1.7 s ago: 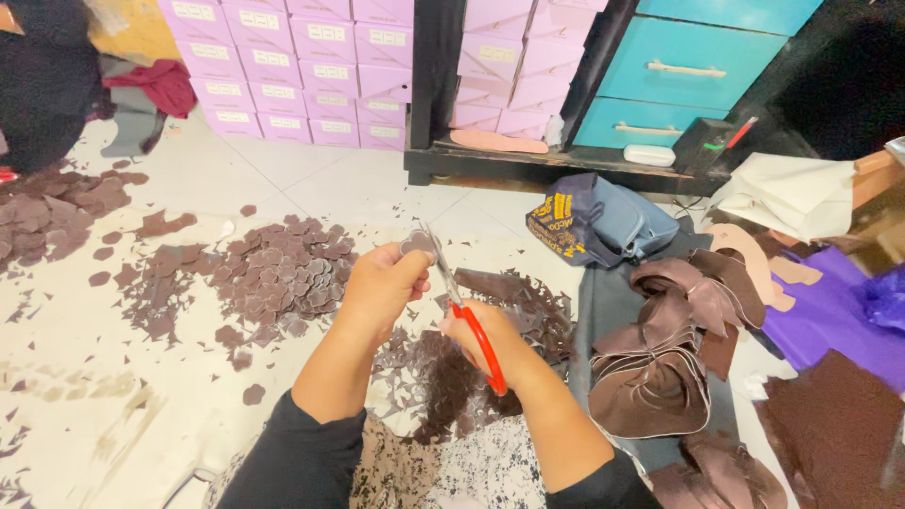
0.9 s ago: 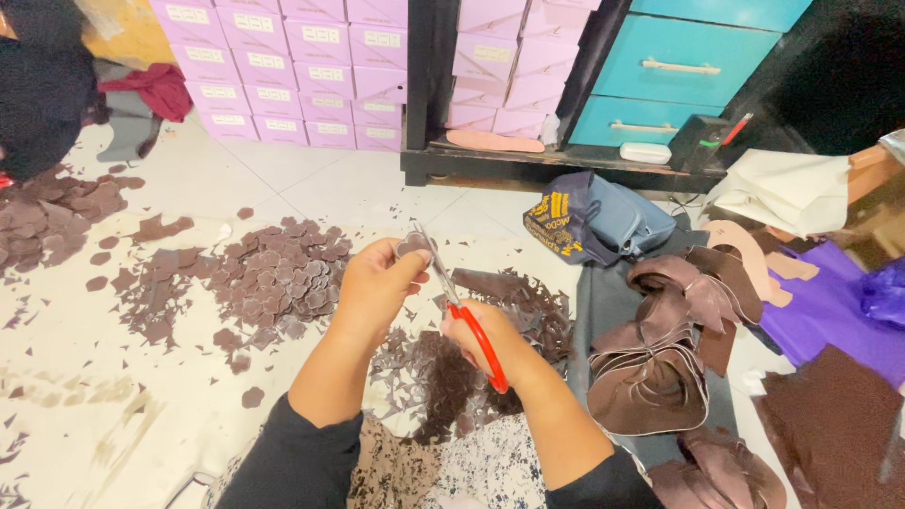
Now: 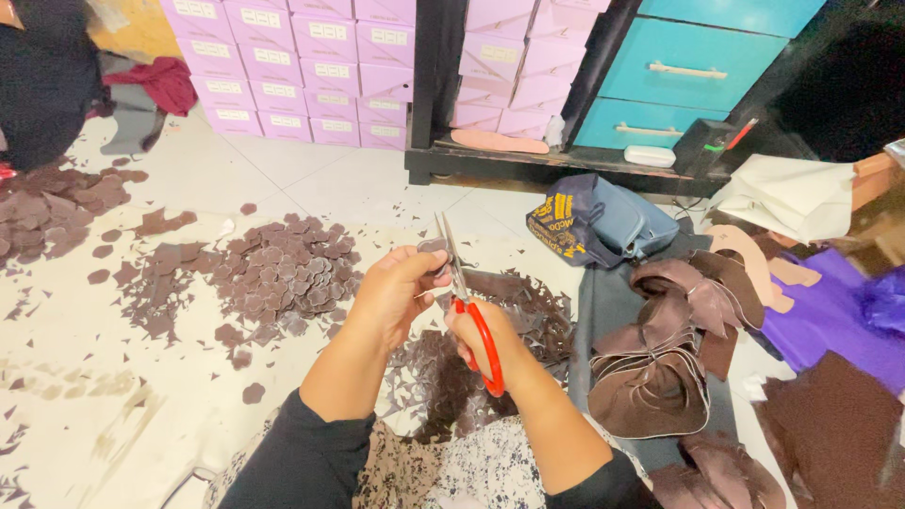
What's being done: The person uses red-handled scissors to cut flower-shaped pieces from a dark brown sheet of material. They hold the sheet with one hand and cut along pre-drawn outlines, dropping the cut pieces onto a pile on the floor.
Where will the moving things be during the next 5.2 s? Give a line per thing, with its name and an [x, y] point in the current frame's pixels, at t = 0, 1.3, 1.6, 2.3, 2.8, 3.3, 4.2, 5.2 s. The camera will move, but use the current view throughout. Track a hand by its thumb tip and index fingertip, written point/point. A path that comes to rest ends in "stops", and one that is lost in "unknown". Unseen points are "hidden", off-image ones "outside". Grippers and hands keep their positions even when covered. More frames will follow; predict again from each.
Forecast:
red-handled scissors: [465, 304] [527, 314] [560, 305] [562, 303] [579, 297] [582, 316] [622, 324] [648, 304]
small brown flower cutout: [434, 253] [459, 285] [494, 276] [448, 300] [333, 258] hidden hidden hidden
left hand: [437, 256]/[432, 260] [446, 282]/[471, 264] [459, 258]/[510, 243] [454, 288]/[447, 291] [337, 233]/[326, 241] [383, 290]/[374, 286] [453, 419]/[447, 405] [500, 421]/[501, 390]
right hand: [448, 316]/[452, 328] [510, 323]/[517, 340] [538, 318]/[545, 335] [539, 310]/[543, 330] [559, 308]/[564, 334] [553, 327]/[566, 348] [602, 324]/[600, 350] [625, 308]/[625, 327]

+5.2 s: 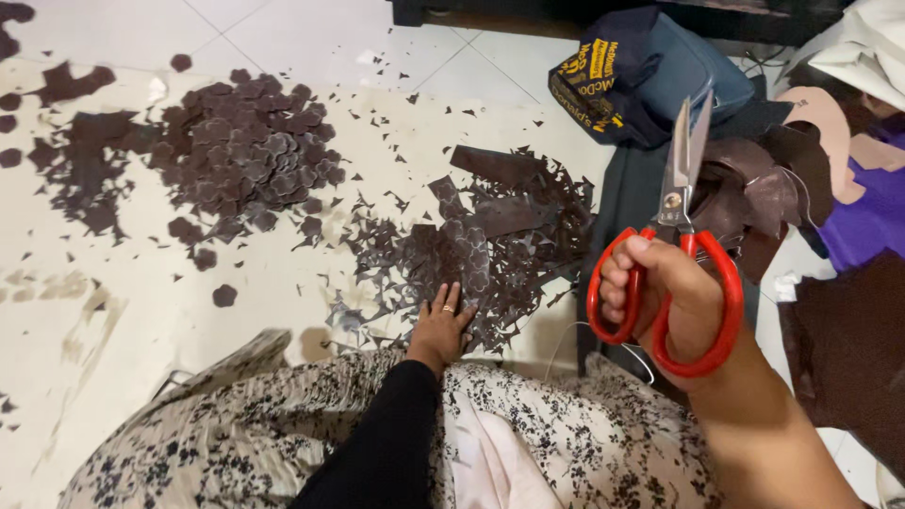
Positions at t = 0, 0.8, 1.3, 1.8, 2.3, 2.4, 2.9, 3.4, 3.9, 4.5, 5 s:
red-handled scissors: [670, 240] [647, 229] [636, 228] [638, 221] [616, 220] [614, 219] [622, 224] [617, 219] [616, 218] [613, 227] [594, 222]
brown strip with flower outlines: [471, 262] [471, 262] [471, 262] [471, 262] [471, 262] [471, 262] [471, 262] [471, 262] [471, 262] [472, 260] [452, 255]
left hand: [472, 336]/[477, 302] [459, 292]/[429, 274] [467, 297]/[462, 265] [424, 272]/[404, 254] [377, 272]/[374, 274] [381, 275]/[377, 275] [445, 289]/[442, 264] [402, 280]/[395, 262] [420, 249]/[414, 238] [490, 305]/[494, 273] [452, 282]/[446, 263]
right hand: [635, 243]/[630, 269] [618, 237]/[606, 266] [604, 240]/[597, 266] [608, 229]/[596, 254] [588, 232]/[580, 264] [588, 230]/[580, 264] [593, 234]/[582, 258] [589, 232]/[579, 261] [591, 233]/[582, 264] [591, 242]/[581, 272] [567, 240]/[566, 275]

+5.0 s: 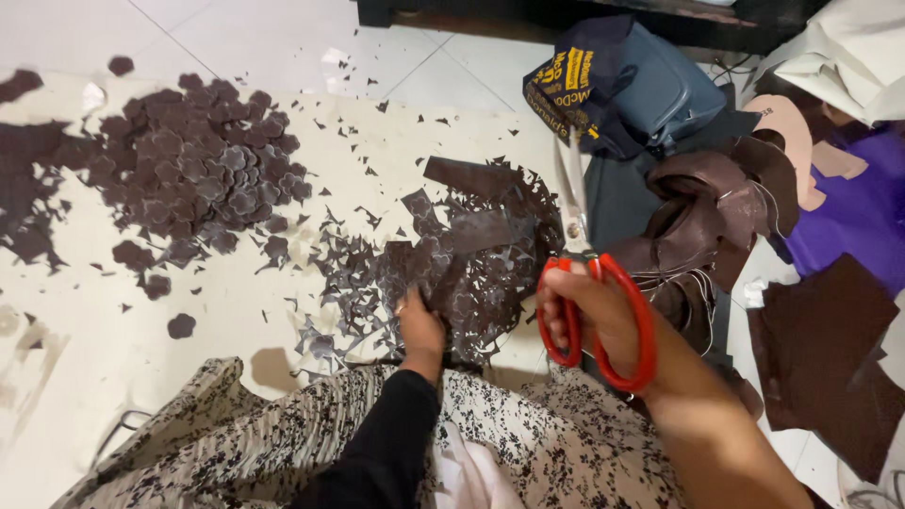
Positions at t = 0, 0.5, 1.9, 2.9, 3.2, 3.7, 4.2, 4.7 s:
red-handled scissors: [581, 257] [526, 238] [565, 179] [490, 130] [497, 140] [478, 177] [471, 182] [472, 185]
brown strip with flower outlines: [431, 273] [427, 255] [475, 183] [409, 126] [412, 139] [401, 142] [410, 145] [409, 147]
left hand: [433, 303]/[425, 282] [414, 237]/[411, 238] [482, 194]/[486, 189] [412, 95]/[418, 99] [423, 109]/[429, 118] [412, 92]/[425, 109] [425, 95]/[429, 112] [422, 96]/[421, 115]
right hand: [555, 277]/[554, 311] [502, 251]/[502, 277] [488, 209]/[506, 210] [431, 148]/[449, 153] [444, 158]/[464, 163] [435, 203]/[453, 213] [433, 209]/[453, 223] [445, 193]/[459, 226]

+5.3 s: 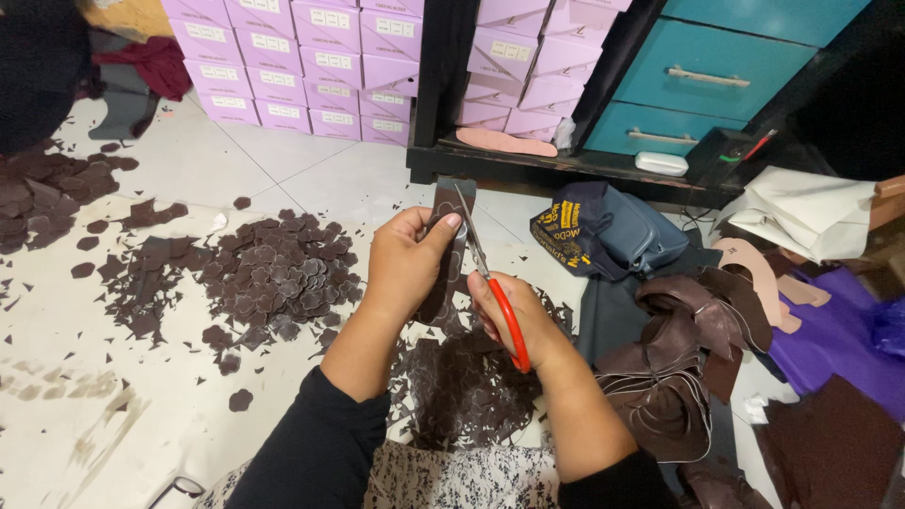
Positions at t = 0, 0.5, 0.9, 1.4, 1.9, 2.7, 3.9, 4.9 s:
brown strip with flower outlines: [445, 249] [447, 249] [452, 249] [464, 241] [459, 243] [443, 250] [442, 256] [422, 230]

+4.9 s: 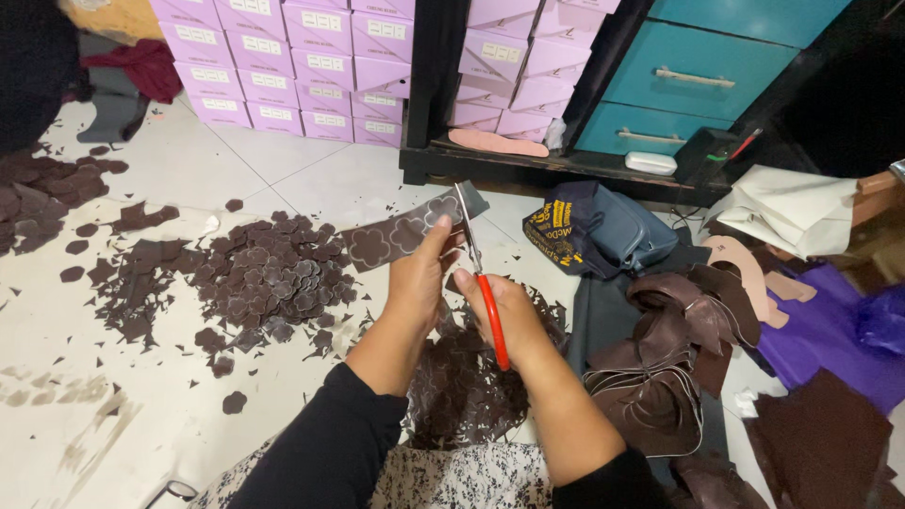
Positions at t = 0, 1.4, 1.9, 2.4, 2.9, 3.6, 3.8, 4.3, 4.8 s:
brown strip with flower outlines: [413, 229] [404, 221] [396, 204] [396, 201] [399, 202] [412, 217] [426, 226] [431, 234] [423, 229]
left hand: [440, 217]/[455, 221] [440, 223]/[443, 224] [433, 219]/[437, 222] [432, 223]/[431, 208] [437, 227]/[439, 227] [442, 224]/[445, 229] [454, 224]/[458, 232] [456, 228]/[462, 252] [450, 223]/[453, 231]
right hand: [462, 275]/[473, 308] [462, 270]/[473, 305] [462, 277]/[478, 313] [460, 284]/[476, 318] [462, 280]/[475, 314] [470, 277]/[469, 308] [475, 267]/[469, 297] [467, 265]/[455, 295] [465, 265]/[467, 302]

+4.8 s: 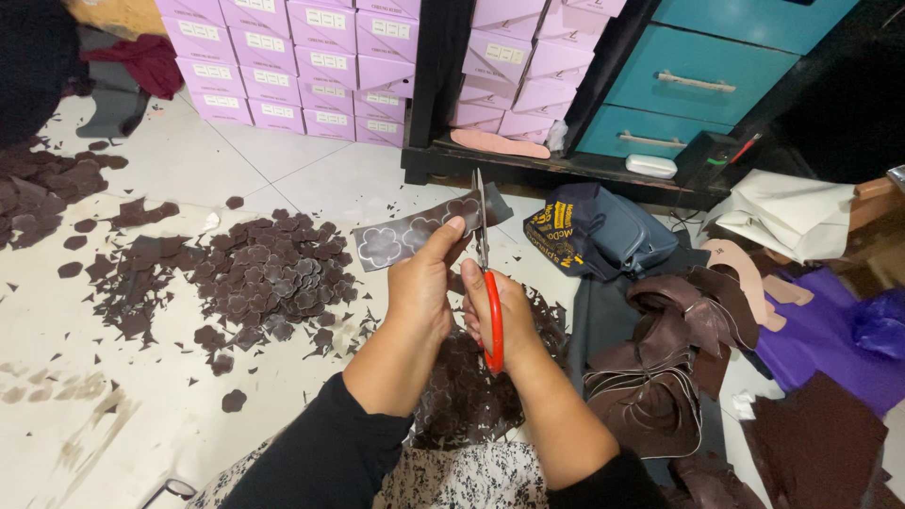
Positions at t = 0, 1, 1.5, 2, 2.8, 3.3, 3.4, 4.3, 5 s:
brown strip with flower outlines: [428, 228] [417, 227] [424, 231] [414, 227] [409, 210] [410, 210] [407, 210] [408, 190] [417, 184]
left hand: [455, 222]/[458, 230] [445, 222]/[447, 228] [458, 224]/[462, 240] [449, 219]/[447, 231] [451, 220]/[447, 215] [452, 231]/[448, 223] [451, 233]/[447, 225] [438, 223]/[435, 220] [448, 230]/[444, 223]

